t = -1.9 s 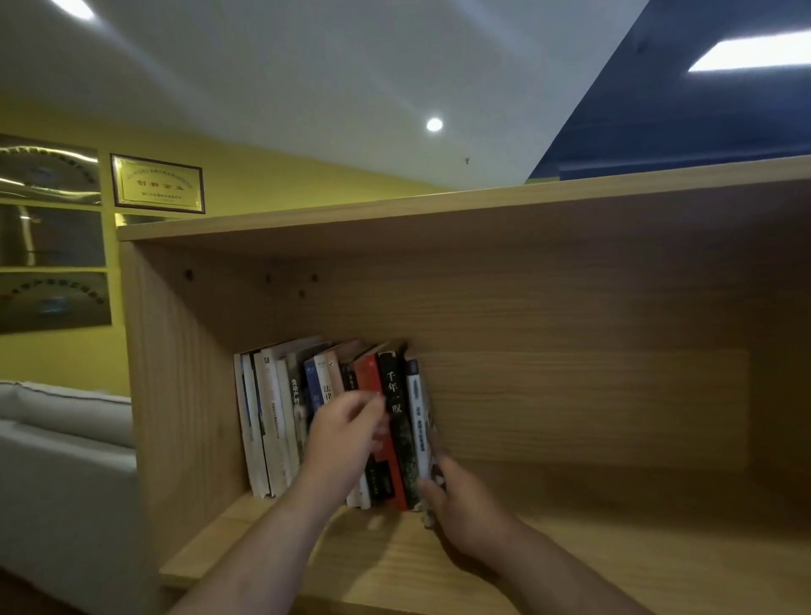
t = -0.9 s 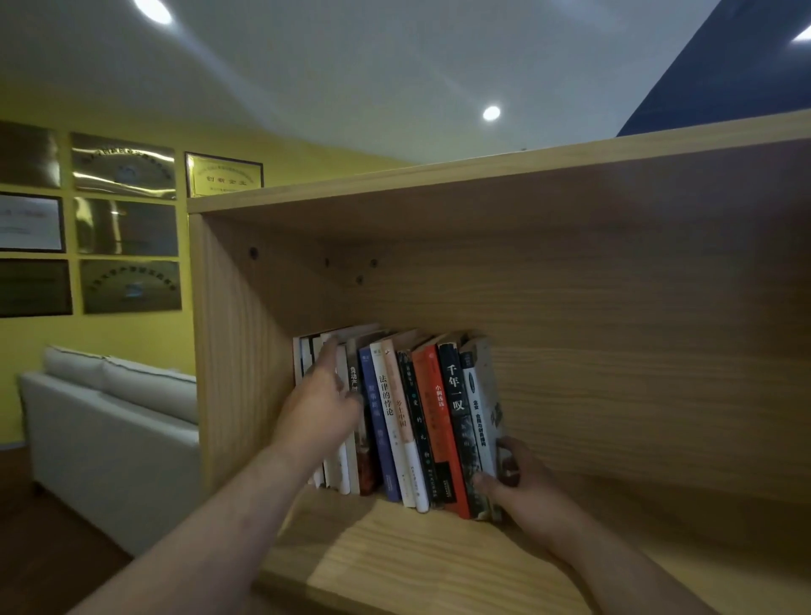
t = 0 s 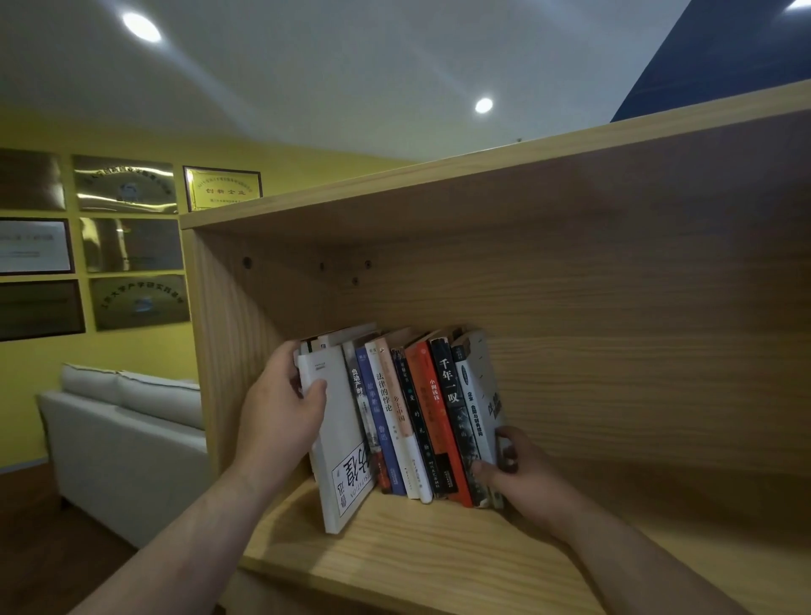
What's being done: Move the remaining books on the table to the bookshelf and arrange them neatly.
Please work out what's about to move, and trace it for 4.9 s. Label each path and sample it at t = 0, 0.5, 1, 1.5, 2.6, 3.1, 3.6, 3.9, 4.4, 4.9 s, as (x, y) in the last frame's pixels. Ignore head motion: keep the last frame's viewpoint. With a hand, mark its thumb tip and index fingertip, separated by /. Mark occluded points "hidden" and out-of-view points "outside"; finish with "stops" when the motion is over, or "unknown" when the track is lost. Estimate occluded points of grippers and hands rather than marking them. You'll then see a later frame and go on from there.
pale blue-grey book: (480, 420) (480, 421) (469, 422) (469, 422) (469, 422) (469, 422) (454, 424) stops
white book titled 彷徨 (Hesitation): (336, 434) (316, 447) (336, 476) (452, 451) (485, 421) (485, 419) (475, 421) stops
row of assorted books: (408, 418) (408, 418) (408, 418) (408, 418) (408, 418) (408, 418) (395, 417) stops
left hand: (321, 376)/(305, 338) (304, 449)/(305, 435) (306, 458)/(318, 440) (352, 453)/(333, 430) (452, 397)/(463, 391) (411, 439)/(374, 418) (410, 437)/(371, 405) (389, 419)/(354, 397) (327, 371)/(317, 337) (320, 368)/(322, 340)
right hand: (470, 461)/(488, 425) (466, 461)/(488, 424) (486, 415)/(490, 381) (563, 382)/(545, 382) (481, 469)/(489, 404) (475, 456)/(500, 414) (461, 446)/(488, 411) (450, 457)/(479, 413) (458, 455)/(485, 413) (460, 454)/(485, 411)

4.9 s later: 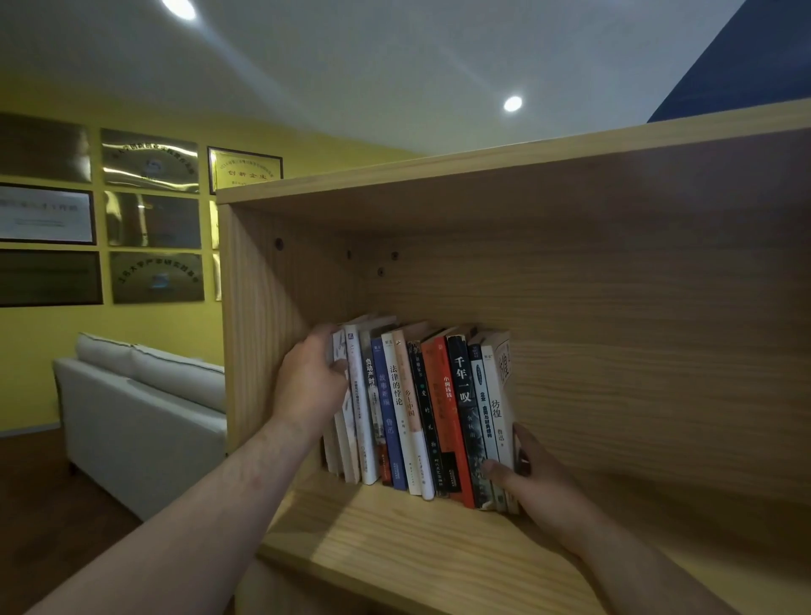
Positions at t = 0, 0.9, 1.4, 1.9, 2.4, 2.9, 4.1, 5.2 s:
white book titled 彷徨 (Hesitation): (502, 422) (500, 424) (520, 422) stops
white book with fish pattern: (342, 408) (269, 450) (503, 544) (592, 461) (725, 479) (577, 431) (509, 419) (516, 421)
blue and white book titled 活着 (To Live): (333, 444) (333, 444) (333, 444) (333, 444) (333, 444) (333, 444) (333, 444) (365, 401)
left hand: (343, 357)/(347, 329) (254, 444)/(253, 421) (409, 464)/(432, 430) (465, 472)/(464, 430) (544, 518)/(604, 437) (520, 448)/(531, 427) (391, 441)/(373, 389) (331, 348)/(337, 328)
right hand: (482, 457)/(508, 415) (486, 455)/(501, 426) (541, 399)/(517, 385) (633, 451)/(606, 460) (675, 438)/(651, 434) (581, 450)/(601, 406) (486, 490)/(513, 406) (488, 485)/(513, 405)

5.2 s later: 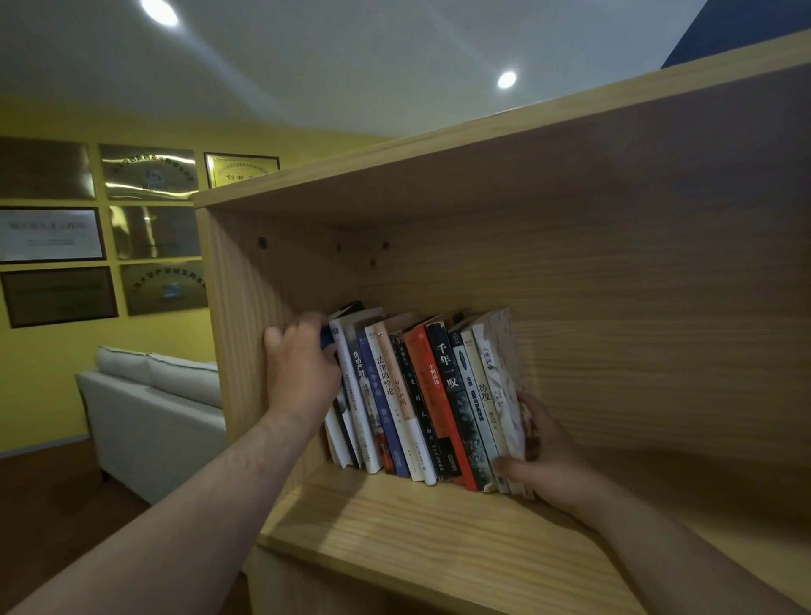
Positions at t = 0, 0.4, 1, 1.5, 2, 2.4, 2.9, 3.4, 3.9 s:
white book with fish pattern: (506, 403) (506, 404) (506, 404) (508, 406) (510, 337) stops
blue and white book titled 活着 (To Live): (336, 393) (333, 395) (324, 410) (325, 412) (246, 485) outside (577, 468) (556, 425) (520, 410)
left hand: (324, 343)/(329, 322) (322, 344)/(325, 324) (327, 385)/(315, 377) (329, 411)/(318, 407) (249, 452)/(247, 433) (397, 519)/(404, 480) (469, 512)/(459, 471) (504, 355)/(500, 353) (445, 459)/(416, 391)
right hand: (490, 468)/(512, 388) (489, 469)/(512, 387) (490, 470)/(513, 388) (482, 476)/(513, 389) (512, 421)/(524, 383) (505, 428)/(483, 417) (638, 451)/(619, 466) (519, 515)/(537, 412) (508, 485)/(528, 399)

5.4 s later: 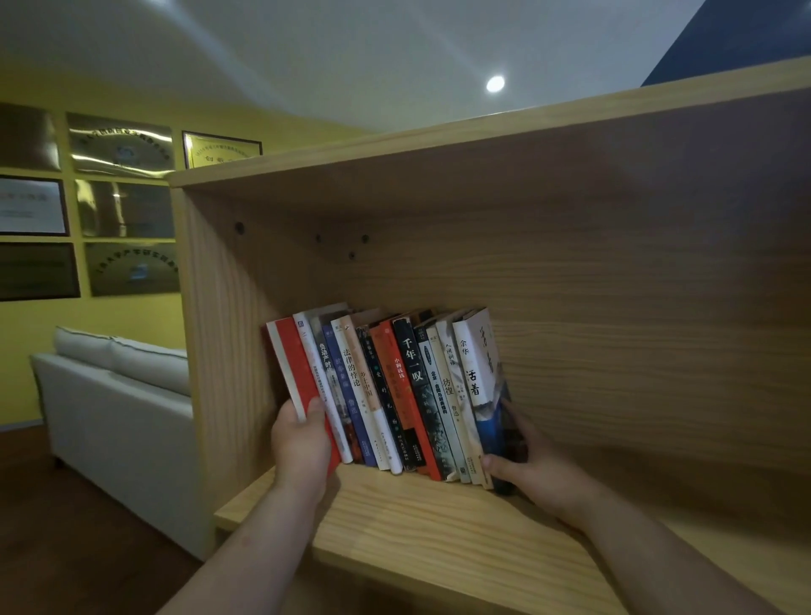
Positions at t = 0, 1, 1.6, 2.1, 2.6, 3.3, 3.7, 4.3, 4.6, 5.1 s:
pale blue-grey book: (440, 403) (440, 403) (440, 403) (440, 403) (440, 403) (431, 403) (430, 401) (423, 397) (424, 397) (404, 394)
white book titled 彷徨 (Hesitation): (450, 404) (450, 404) (450, 404) (450, 404) (450, 404) (440, 402) (440, 401) (434, 397) (434, 398) (413, 395)
white book with fish pattern: (461, 402) (461, 402) (461, 402) (461, 402) (461, 402) (451, 401) (451, 399) (445, 396) (445, 395) (423, 392)
blue and white book titled 活着 (To Live): (482, 397) hidden (483, 336) (483, 336) (483, 336) (457, 399) (456, 400) (453, 397) (455, 396) (432, 392)
red book with white cartoon dog: (302, 391) (416, 461) (510, 471) (527, 412) (501, 403) (488, 400) (482, 400) (475, 397) (476, 396) (452, 392)
row of assorted books: (373, 397) (373, 397) (373, 397) (373, 397) (373, 397) (339, 388) (349, 386) (360, 383) (355, 381) (336, 381)
left hand: (315, 397)/(325, 389) (352, 447)/(374, 433) (418, 401)/(457, 398) (499, 340)/(530, 362) (357, 395)/(317, 392) (381, 407)/(346, 392) (374, 408)/(339, 382) (374, 401)/(340, 384) (375, 398)/(330, 368) (350, 387)/(294, 358)
right hand: (478, 458)/(496, 392) (488, 430)/(465, 418) (508, 575)/(506, 451) (495, 495)/(525, 408) (480, 444)/(498, 393) (465, 447)/(483, 389) (463, 447)/(478, 388) (438, 440)/(462, 380) (440, 442)/(466, 370) (419, 432)/(438, 375)

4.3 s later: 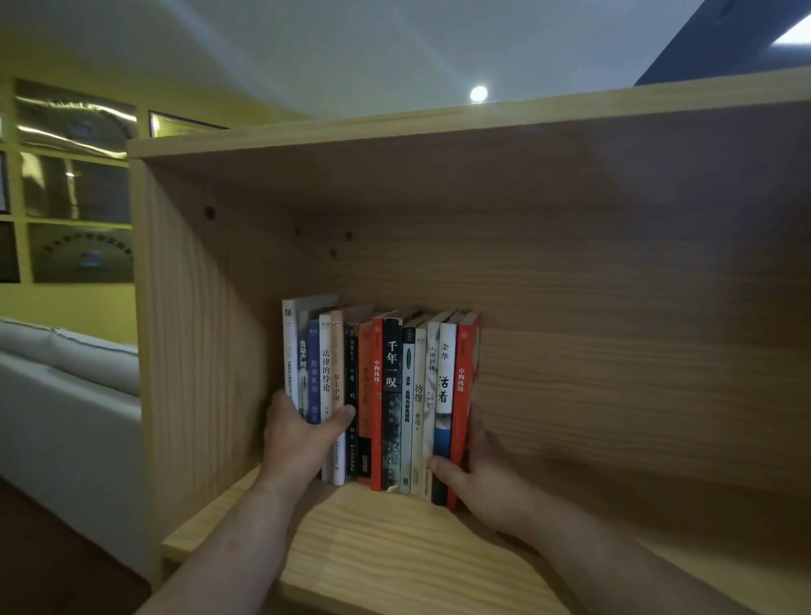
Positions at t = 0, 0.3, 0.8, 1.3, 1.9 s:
pale blue-grey book: (407, 408) (409, 409) (386, 405) stops
white book titled 彷徨 (Hesitation): (419, 410) (420, 410) (397, 407) stops
white book with fish pattern: (431, 408) (432, 408) (409, 404) stops
blue and white book titled 活着 (To Live): (444, 411) (445, 411) (419, 405) stops
red book with white cartoon dog: (463, 410) (465, 409) (440, 404) stops
row of assorted books: (343, 396) (340, 394) (318, 391) stops
left hand: (353, 411)/(315, 392) (354, 409)/(305, 373) (327, 396)/(265, 361) (312, 401)/(298, 356) (322, 412)/(297, 365)
right hand: (422, 456)/(448, 391) (425, 459)/(455, 381) (401, 446)/(423, 385) (395, 438)/(442, 358) (405, 438)/(446, 362)

